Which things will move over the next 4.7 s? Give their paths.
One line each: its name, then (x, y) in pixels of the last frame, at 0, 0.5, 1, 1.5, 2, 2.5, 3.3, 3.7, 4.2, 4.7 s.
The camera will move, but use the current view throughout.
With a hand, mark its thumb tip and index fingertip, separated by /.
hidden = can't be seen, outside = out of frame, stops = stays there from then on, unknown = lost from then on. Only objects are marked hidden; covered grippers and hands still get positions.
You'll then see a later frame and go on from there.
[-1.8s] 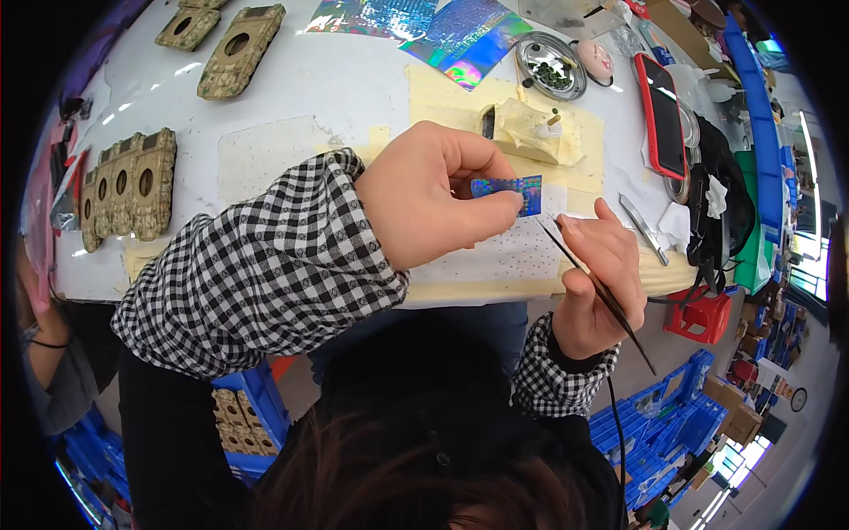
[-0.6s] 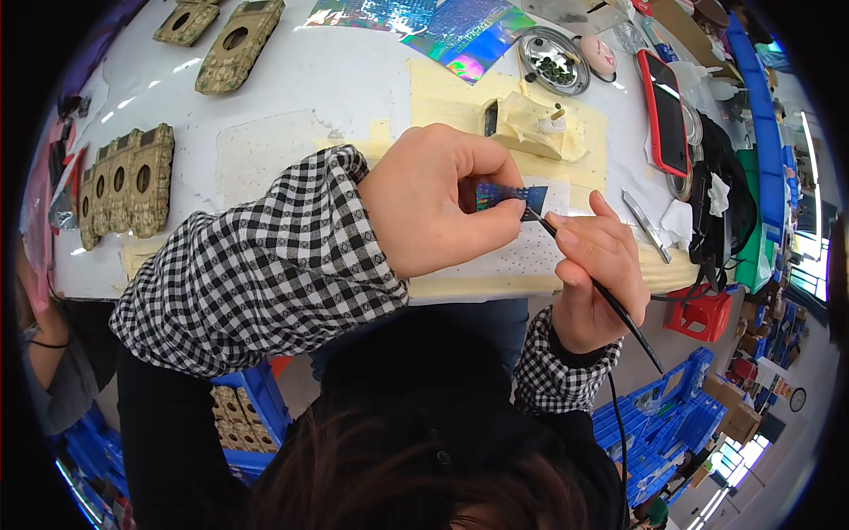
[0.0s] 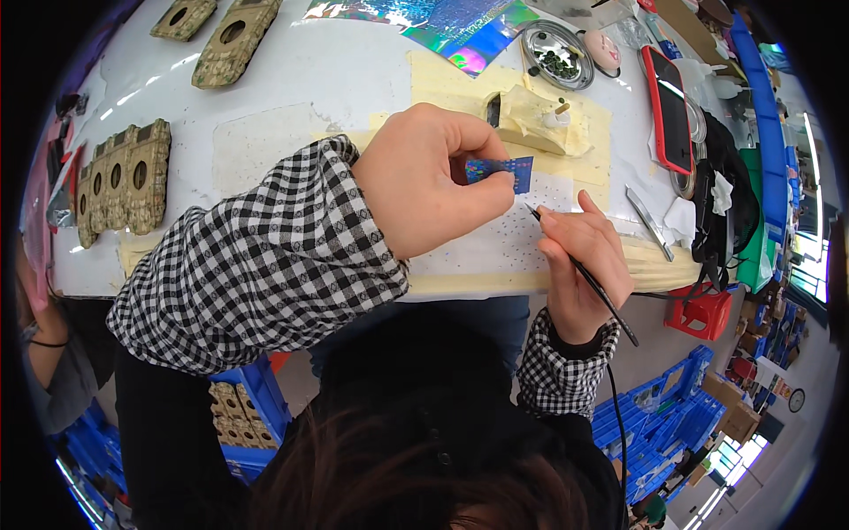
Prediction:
small blue holographic sticker strip: (505, 172) (505, 172) (506, 172) (508, 172) (513, 173) (518, 190) (514, 192) (530, 195) (528, 194) (522, 189)
black tweezers: (586, 273) (582, 267) (571, 274) (577, 277) (613, 285) (597, 287) (594, 284) (599, 287) (619, 266) (583, 298)
right hand: (530, 239)/(547, 221) (523, 238)/(545, 218) (516, 242)/(536, 219) (520, 245)/(544, 220) (576, 269)/(584, 226) (535, 270)/(559, 219) (526, 260)/(553, 214) (559, 279)/(568, 221) (614, 265)/(582, 217) (528, 292)/(547, 222)

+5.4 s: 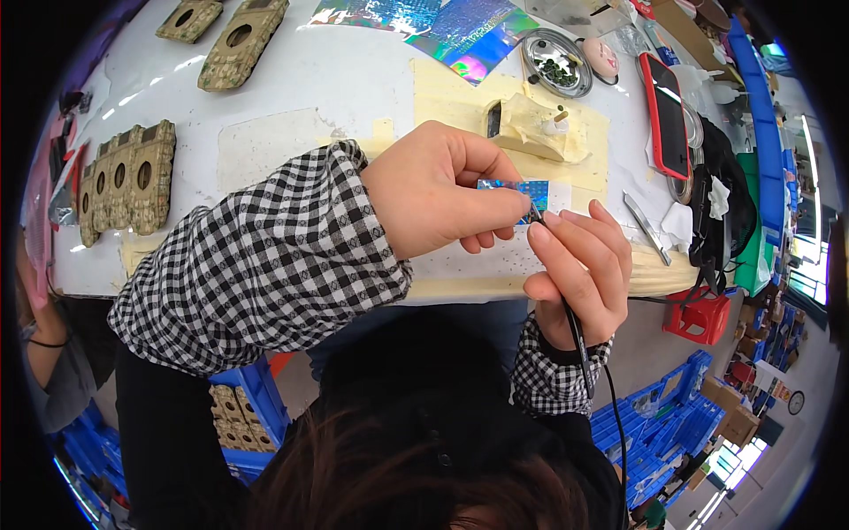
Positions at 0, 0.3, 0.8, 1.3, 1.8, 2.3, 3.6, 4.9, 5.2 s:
black tweezers: (568, 302) (569, 302) (579, 302) (584, 282) (581, 285) (608, 298) (589, 287) (593, 295) (586, 295)
right hand: (511, 284)/(527, 231) (523, 292)/(534, 230) (536, 278)/(551, 235) (546, 256)/(562, 222) (552, 253)/(556, 230) (562, 274)/(574, 239) (529, 261)/(541, 222) (530, 282)/(545, 227) (527, 277)/(543, 228)

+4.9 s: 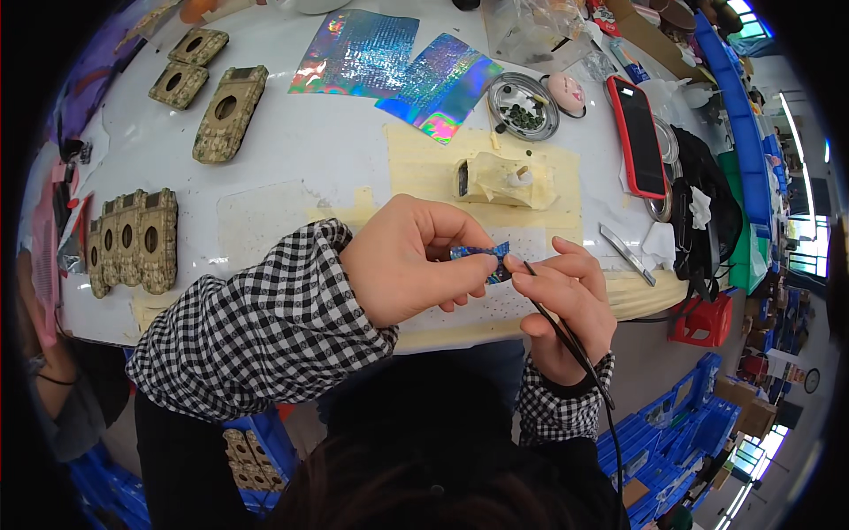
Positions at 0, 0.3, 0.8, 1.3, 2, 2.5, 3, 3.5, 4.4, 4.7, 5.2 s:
black tweezers: (565, 334) (559, 334) (569, 337) (554, 344) (550, 342) (563, 331) (536, 348) (575, 338) (559, 333) stops
right hand: (505, 328)/(516, 276) (502, 323)/(514, 277) (523, 337)/(526, 274) (501, 331)/(522, 281) (496, 328)/(511, 282) (517, 315)/(534, 275) (511, 308)/(514, 291) (531, 321)/(548, 282) (499, 323)/(519, 265) (500, 325)/(521, 267) (508, 338)/(527, 269)

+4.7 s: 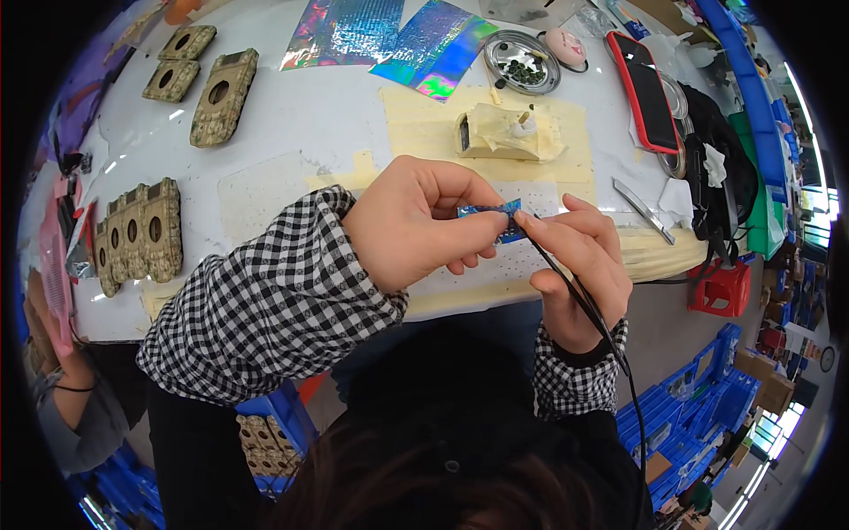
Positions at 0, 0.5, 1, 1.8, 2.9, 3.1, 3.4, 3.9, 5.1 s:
small blue holographic sticker strip: (494, 219) (502, 220) (499, 218) (497, 219) (494, 208) (494, 206) (493, 206) (494, 202) (492, 223)
black tweezers: (577, 291) (579, 293) (571, 304) (561, 306) (559, 308) (552, 312) (547, 319) (582, 302) (572, 290)
left hand: (505, 220)/(502, 227) (510, 217)/(506, 228) (506, 217)/(503, 225) (507, 226)/(500, 227) (503, 212)/(497, 218) (502, 209)/(496, 215) (503, 209)/(496, 215) (502, 206)/(496, 209) (502, 225)/(498, 227)
right hand: (514, 283)/(531, 219) (522, 296)/(538, 220) (514, 302)/(530, 240) (503, 288)/(517, 235) (514, 290)/(525, 250) (516, 285)/(521, 254) (525, 280)/(518, 256) (546, 264)/(540, 247) (523, 253)/(528, 225)

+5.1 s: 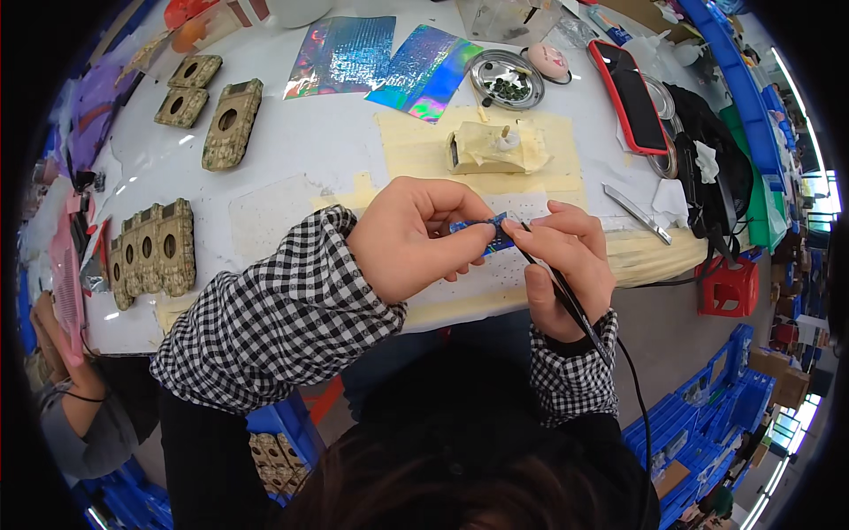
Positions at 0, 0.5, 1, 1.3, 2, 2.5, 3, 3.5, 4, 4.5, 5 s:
black tweezers: (565, 291) (565, 291) (562, 288) (556, 297) (570, 290) (587, 292) (591, 262) (576, 276) (594, 289) (560, 284) (564, 285)
right hand: (516, 260)/(518, 232) (515, 276)/(521, 231) (510, 291)/(520, 228) (504, 302)/(509, 243) (524, 296)/(521, 240) (540, 287)/(549, 240) (555, 233)/(555, 205) (553, 241)/(552, 222) (561, 255)/(568, 230) (512, 261)/(528, 232) (517, 256)/(532, 230)

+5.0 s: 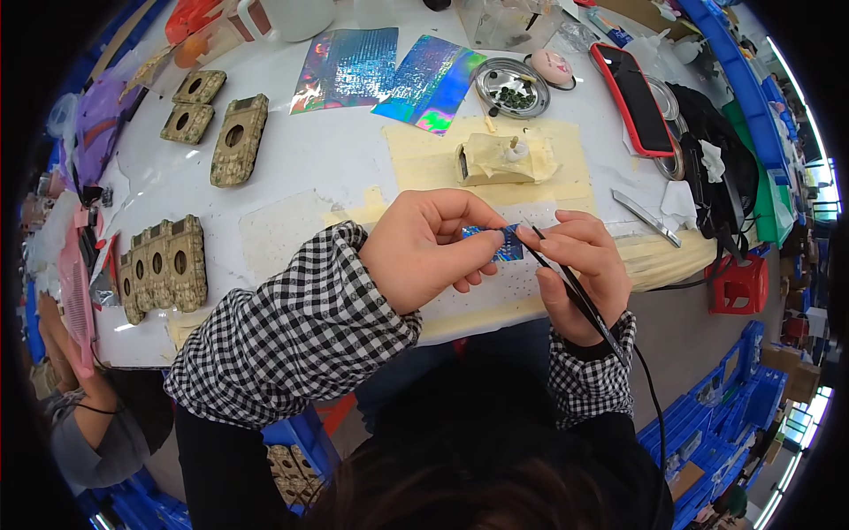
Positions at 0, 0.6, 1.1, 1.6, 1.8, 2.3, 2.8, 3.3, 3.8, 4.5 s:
right hand: (529, 267)/(543, 241) (529, 273)/(547, 246) (530, 273)/(547, 243) (530, 268)/(546, 247) (530, 277)/(548, 250) (526, 284)/(548, 249) (529, 289)/(550, 248) (524, 290)/(538, 244) (522, 286)/(530, 248) unknown

